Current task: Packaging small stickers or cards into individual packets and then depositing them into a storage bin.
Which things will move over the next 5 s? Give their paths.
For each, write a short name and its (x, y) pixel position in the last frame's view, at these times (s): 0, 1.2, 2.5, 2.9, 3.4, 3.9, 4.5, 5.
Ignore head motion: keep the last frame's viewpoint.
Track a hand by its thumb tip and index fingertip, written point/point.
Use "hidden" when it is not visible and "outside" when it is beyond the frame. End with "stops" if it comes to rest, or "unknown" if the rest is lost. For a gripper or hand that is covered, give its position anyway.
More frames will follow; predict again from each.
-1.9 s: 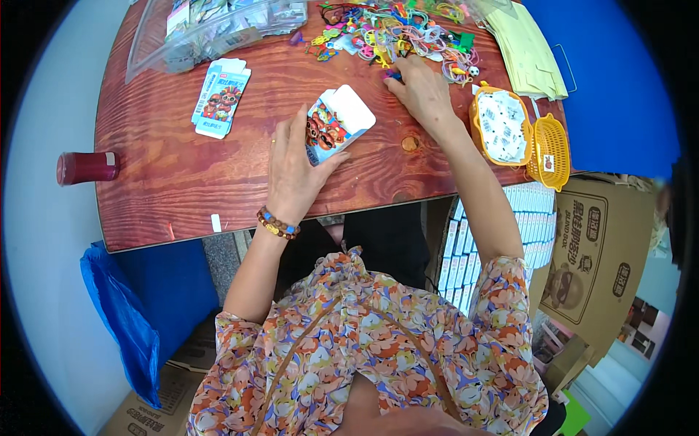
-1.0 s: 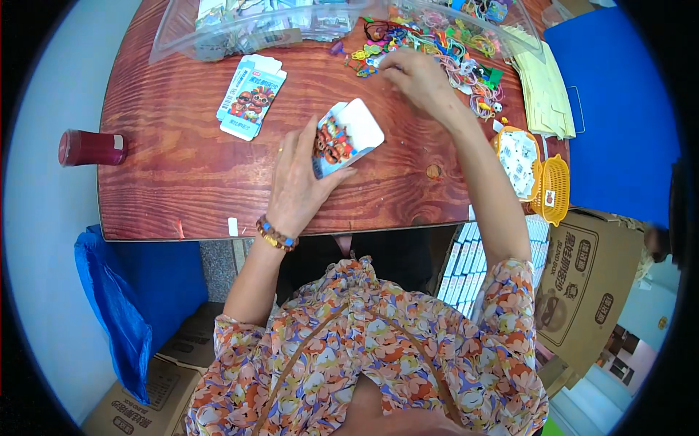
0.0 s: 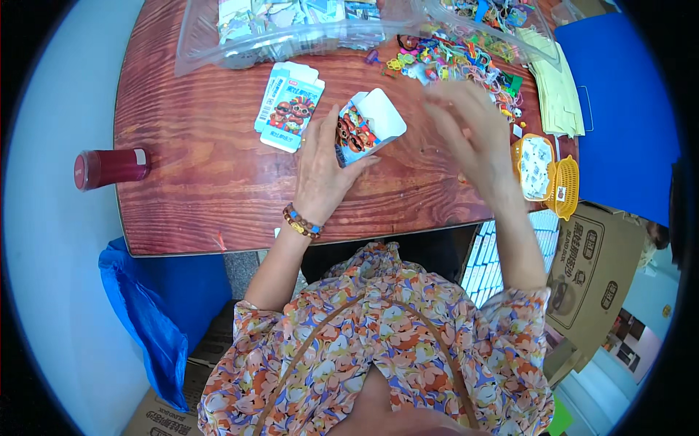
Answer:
blue cartoon carton: (365, 129) (464, 183) (467, 197) (467, 200) (468, 202) (468, 229) (485, 281) hidden
left hand: (371, 161)/(340, 105) (449, 179)/(458, 145) (456, 190)/(456, 153) (458, 191)/(461, 156) (460, 198)/(471, 177) (463, 226)/(473, 203) (443, 230)/(452, 202) (302, 99)/(265, 73)
right hand: (424, 123)/(419, 109) (489, 177)/(486, 165) (490, 177)/(481, 165) (490, 190)/(483, 173) (485, 198)/(483, 177) (474, 240)/(469, 228) (488, 289)/(488, 285) (498, 289)/(498, 284)

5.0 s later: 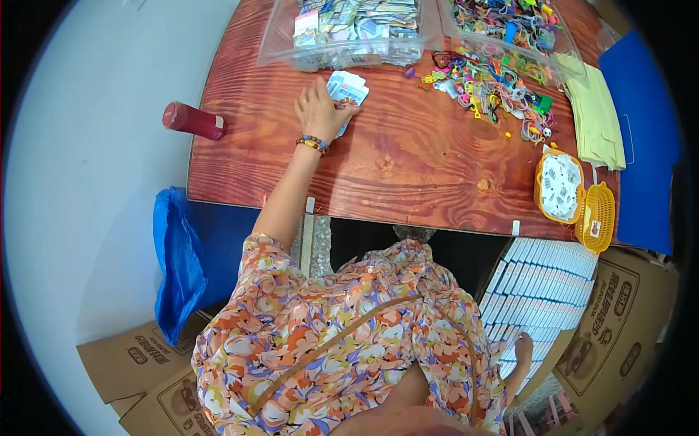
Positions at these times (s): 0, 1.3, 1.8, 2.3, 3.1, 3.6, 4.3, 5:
blue cartoon carton: (345, 98) (438, 147) (447, 163) (449, 184) (455, 204) (455, 206) (461, 211) (460, 166)
left hand: (352, 104)/(324, 79) (436, 181)/(423, 134) (439, 169)/(432, 150) (440, 181)/(444, 150) (448, 199)/(448, 158) (448, 202)/(450, 156) (453, 204)/(464, 172) (447, 189)/(427, 134)
right hand: (520, 335)/(522, 330) (460, 144)/(460, 122) (467, 164)/(468, 145) (473, 166)/(468, 160) (481, 175)/(471, 163) (478, 187)/(472, 172) (480, 194)/(474, 178) (484, 166)/(478, 160)

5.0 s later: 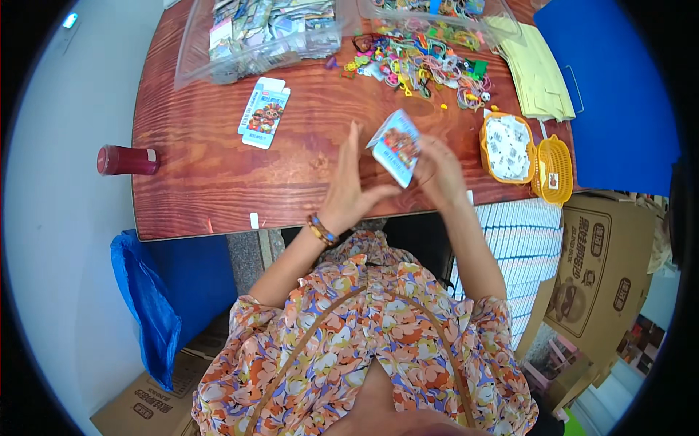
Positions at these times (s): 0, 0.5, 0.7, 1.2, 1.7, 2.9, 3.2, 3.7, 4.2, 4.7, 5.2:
blue cartoon carton: (396, 147) (305, 141) (292, 155) (255, 181) (254, 184) (251, 169) (251, 168) (249, 165) (241, 165) (297, 164) (343, 150)
bunch of pastel cards: hidden hidden hidden hidden hidden (280, 5) outside outside (365, 114) (360, 109) (360, 109)
purple illustrated card: hidden hidden hidden hidden hidden hidden outside (359, 1) (377, 123) (355, 125) (390, 109)
left hand: (387, 174)/(355, 122) (332, 158)/(289, 125) (312, 171)/(273, 138) (282, 183)/(241, 167) (279, 187)/(242, 173) (278, 176)/(240, 162) (276, 175)/(238, 163) (275, 174)/(239, 160) (265, 170)/(229, 157) (314, 182)/(276, 151) (350, 175)/(321, 134)
right hand: (422, 141)/(414, 137) (353, 96)/(348, 98) (307, 34)/(306, 34) (250, 83)/(248, 79) (313, 11)/(314, 2) (320, 8)/(322, 2) outside outside/(374, 1) (396, 104)/(393, 108) (355, 128)/(368, 99) (402, 98)/(406, 89)

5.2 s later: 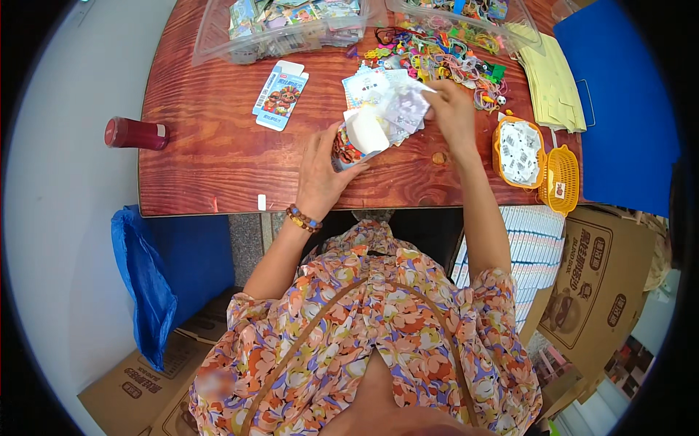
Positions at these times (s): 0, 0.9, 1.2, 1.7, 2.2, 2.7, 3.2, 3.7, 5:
blue cartoon carton: (358, 141) (391, 130) (404, 152) (430, 166) (437, 164) (441, 164) (440, 151) (400, 141) (407, 148)
small white sachet: hidden hidden hidden hidden (517, 141) (515, 145) (458, 142) hidden hidden
left hand: (362, 166)/(338, 123) (387, 157)/(367, 106) (399, 176)/(388, 125) (422, 193)/(422, 138) (426, 190)/(427, 135) (432, 189)/(434, 135) (432, 176)/(429, 128) (409, 166)/(389, 119) (410, 177)/(405, 123)
right hand: (421, 96)/(425, 88) (444, 131)/(446, 118) (515, 151)/(521, 144) (515, 143)/(517, 143) (519, 140)/(519, 136) (521, 142)/(520, 141) (468, 148)/(466, 146) (493, 116)/(494, 110) (550, 173)/(553, 175)

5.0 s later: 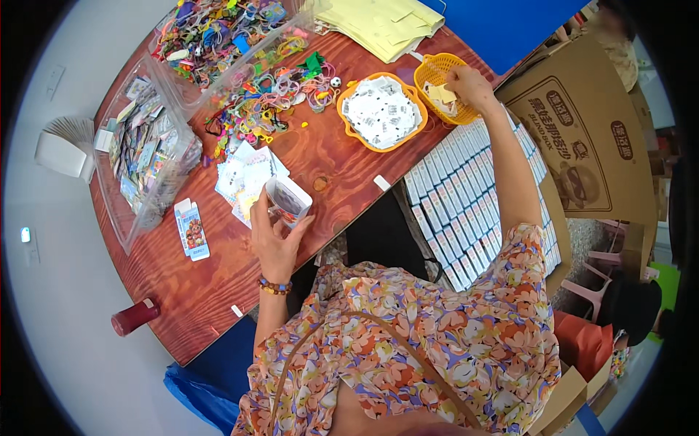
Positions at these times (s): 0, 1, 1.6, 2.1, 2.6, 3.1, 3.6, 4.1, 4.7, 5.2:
blue cartoon carton: (287, 201) (290, 190) (288, 201) (285, 213) (269, 212) (263, 212) (266, 195) (268, 193) (276, 193) (266, 195)
purple illustrated card: hidden (289, 186) (284, 200) (283, 212) hidden hidden hidden hidden hidden hidden
yellow paper slip: (446, 93) (287, 175) (279, 195) (280, 213) hidden hidden hidden hidden hidden hidden
black cord pendant: hidden hidden hidden hidden hidden (282, 114) (310, 134) (285, 114) (275, 178) hidden
yellow cord trinket: hidden hidden hidden hidden hidden hidden (276, 166) (248, 216) stops
left hand: (310, 218)/(268, 186) (312, 208)/(262, 179) (307, 216)/(256, 192) (304, 222)/(254, 198) (290, 225)/(243, 207) (283, 227)/(237, 211) (286, 212)/(242, 194) (287, 212)/(242, 193) (294, 211)/(251, 188) (285, 210)/(240, 192)
right hand: (449, 86)/(455, 85) (302, 168)/(301, 167) (291, 193)/(290, 189) (293, 211)/(293, 205) (287, 169)/(280, 161) (286, 119)/(286, 109) (315, 122)/(319, 115) (294, 107)/(287, 108) (283, 174)/(284, 166) (262, 178)/(253, 172)

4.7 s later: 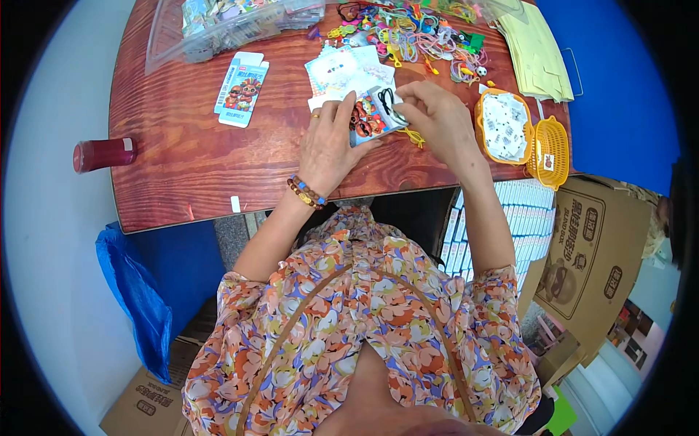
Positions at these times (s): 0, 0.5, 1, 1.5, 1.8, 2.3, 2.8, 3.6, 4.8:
blue cartoon carton: (374, 116) (364, 110) (310, 117) (335, 107) (339, 107) (352, 110) (359, 139) (371, 160) (382, 169)
black cord pendant: (388, 104) hidden hidden hidden hidden (339, 108) hidden hidden hidden
small yellow plastic charm: hidden (334, 31) (338, 37) (342, 91) hidden hidden hidden hidden hidden
left hand: (374, 144)/(354, 93) (369, 137)/(341, 88) (331, 144)/(291, 102) (345, 131)/(310, 88) (351, 135)/(311, 88) (360, 138)/(323, 86) (348, 136)/(336, 106) (362, 160)/(359, 130) (375, 167)/(378, 135)
right hand: (402, 107)/(404, 100) (392, 96)/(382, 83) (351, 35)/(349, 30) (353, 84)/(356, 85) (380, 94)/(376, 81) (354, 145)/(358, 119) (383, 128)/(373, 115) (391, 133)/(379, 123) (401, 164)/(395, 137)

